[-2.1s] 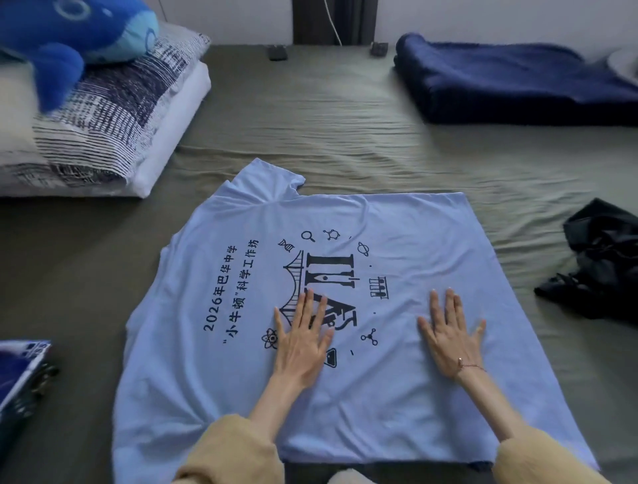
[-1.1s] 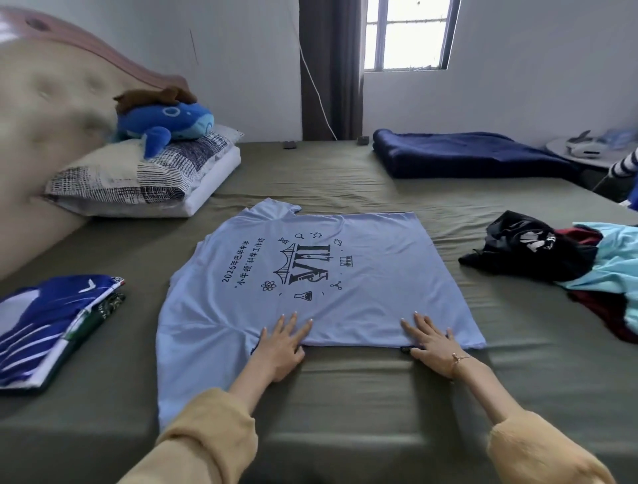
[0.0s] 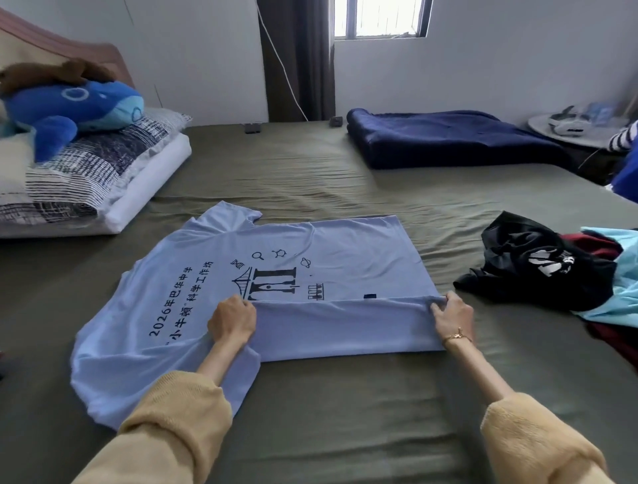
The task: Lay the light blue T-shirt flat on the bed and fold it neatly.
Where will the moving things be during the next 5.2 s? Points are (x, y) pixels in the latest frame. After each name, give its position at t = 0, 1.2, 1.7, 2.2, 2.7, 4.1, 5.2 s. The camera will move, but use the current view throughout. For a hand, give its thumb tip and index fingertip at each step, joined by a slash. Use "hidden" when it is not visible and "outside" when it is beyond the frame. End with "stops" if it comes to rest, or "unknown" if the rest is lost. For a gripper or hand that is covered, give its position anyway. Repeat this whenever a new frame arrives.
light blue T-shirt: (284, 287) (266, 295) (263, 294) (267, 287) (286, 288) (281, 293) (281, 293)
left hand: (239, 299)/(238, 308) (185, 342)/(185, 322) (82, 425)/(129, 367) (103, 331)/(110, 341) (126, 309)/(110, 322) (254, 326)/(249, 292) (364, 325)/(366, 295)
right hand: (436, 304)/(440, 305) (298, 336)/(284, 324) (212, 375)/(203, 364) (199, 285)/(206, 290) (219, 280)/(229, 270) (283, 299)/(295, 301) (388, 294)/(389, 276)

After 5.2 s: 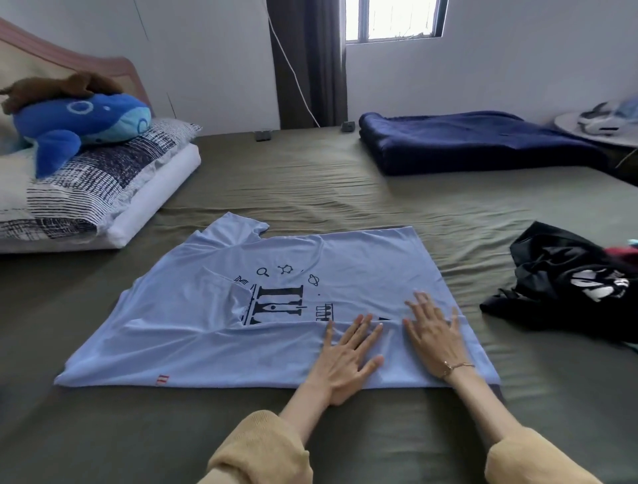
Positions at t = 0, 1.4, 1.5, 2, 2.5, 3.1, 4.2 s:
light blue T-shirt: (284, 304) (284, 304) (284, 304) (284, 304) (284, 304) (286, 362) (287, 402)
left hand: (378, 354)/(380, 319) (169, 378)/(188, 333) (160, 376)/(187, 329) (147, 402)/(169, 353) outside/(128, 451) outside/(121, 455) (232, 316)/(244, 284)
right hand: (405, 317)/(406, 296) (382, 369)/(352, 326) (384, 369)/(362, 328) (397, 398)/(372, 349) outside/(388, 433) (407, 460)/(390, 433) (379, 291)/(361, 267)

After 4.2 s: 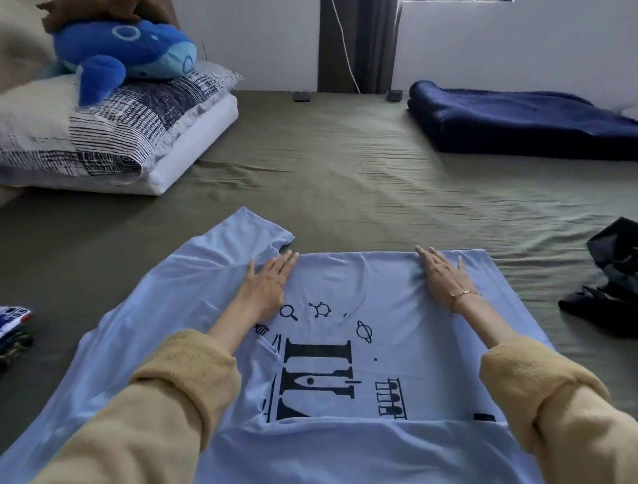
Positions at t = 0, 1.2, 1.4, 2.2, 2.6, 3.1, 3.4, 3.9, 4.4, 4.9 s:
light blue T-shirt: (319, 374) (315, 401) (324, 411) (325, 425) (325, 425) (319, 417) (311, 407) (288, 438) (296, 442) (307, 426)
left hand: (279, 280)/(293, 247) (243, 368)/(247, 355) (255, 392)/(275, 366) (388, 422)/(384, 370) (324, 399)/(319, 350) (195, 379)/(197, 339) (144, 366)/(161, 323) (99, 402)/(112, 342) (84, 449)/(97, 447) (121, 400)/(92, 423)
right hand: (439, 273)/(419, 244) (553, 363)/(532, 349) (565, 383)/(531, 366) (471, 408)/(474, 361) (428, 397)/(432, 352) (256, 359)/(270, 352) (222, 341)/(253, 334) (123, 424)/(114, 411) (167, 425)/(178, 421) (171, 372)/(172, 377)

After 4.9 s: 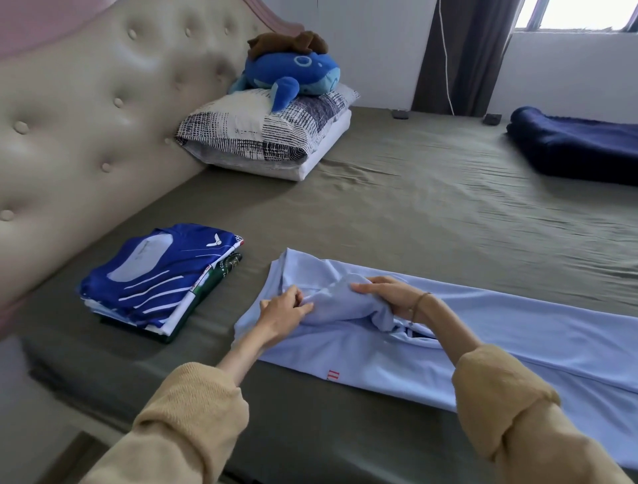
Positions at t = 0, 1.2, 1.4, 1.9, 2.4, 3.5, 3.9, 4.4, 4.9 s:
light blue T-shirt: (439, 341) (436, 344) (436, 344) (436, 344) (440, 341) (383, 325) (361, 320) (353, 321) (351, 323)
left hand: (309, 300)/(298, 307) (361, 302)/(362, 274) (411, 319)/(408, 290) (507, 348)/(501, 316) (597, 387)/(606, 370) (332, 285)/(353, 294) (271, 268)/(293, 300) (275, 288)/(275, 300) (295, 282)/(293, 262)
right hand: (348, 287)/(345, 292) (381, 300)/(381, 276) (443, 317)/(448, 290) (582, 353)/(594, 325) outside (338, 300)/(350, 293) (267, 284)/(300, 259) (340, 287)/(337, 269) (401, 284)/(400, 270)

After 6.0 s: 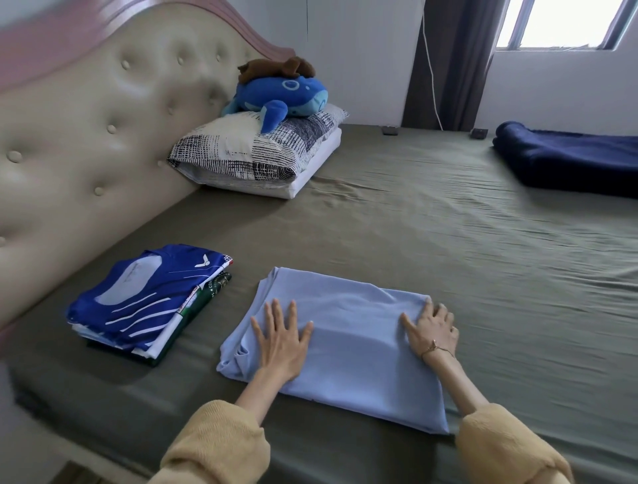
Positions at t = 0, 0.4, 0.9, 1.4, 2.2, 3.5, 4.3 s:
light blue T-shirt: (339, 341) (338, 339) (342, 337) (403, 355) (400, 356) (383, 349) (400, 299)
left hand: (308, 321)/(289, 296) (380, 343)/(373, 339) (449, 413)/(424, 391) (519, 426)/(506, 430) (361, 358)/(357, 363) (329, 333)/(328, 334) (374, 266)/(374, 260)
right hand: (405, 311)/(432, 296) (426, 327)/(431, 334) (416, 308)/(424, 318) (490, 326)/(508, 337) (412, 278)/(417, 285) (406, 319)/(424, 328) (423, 267)/(429, 258)

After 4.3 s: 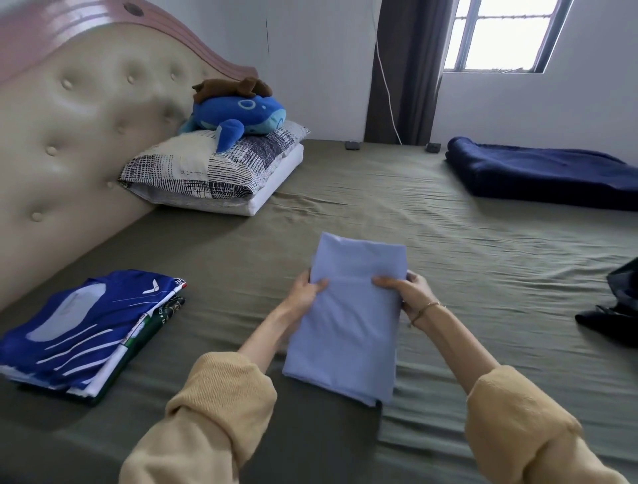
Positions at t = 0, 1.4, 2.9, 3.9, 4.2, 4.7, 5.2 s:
light blue T-shirt: (351, 314) (370, 364) (368, 367) (135, 307) (81, 305) (98, 316) (104, 322)
left hand: (324, 284)/(326, 278) (337, 383)/(326, 360) (342, 330)/(318, 347) (87, 267)/(82, 283) (34, 266)/(30, 276) (60, 288)/(48, 307) (107, 287)/(84, 275)
right hand: (370, 283)/(376, 273) (389, 416)/(419, 385) (403, 326)/(414, 346) (165, 270)/(203, 243) (111, 271)/(161, 241) (122, 289)/(176, 255) (119, 295)/(145, 271)

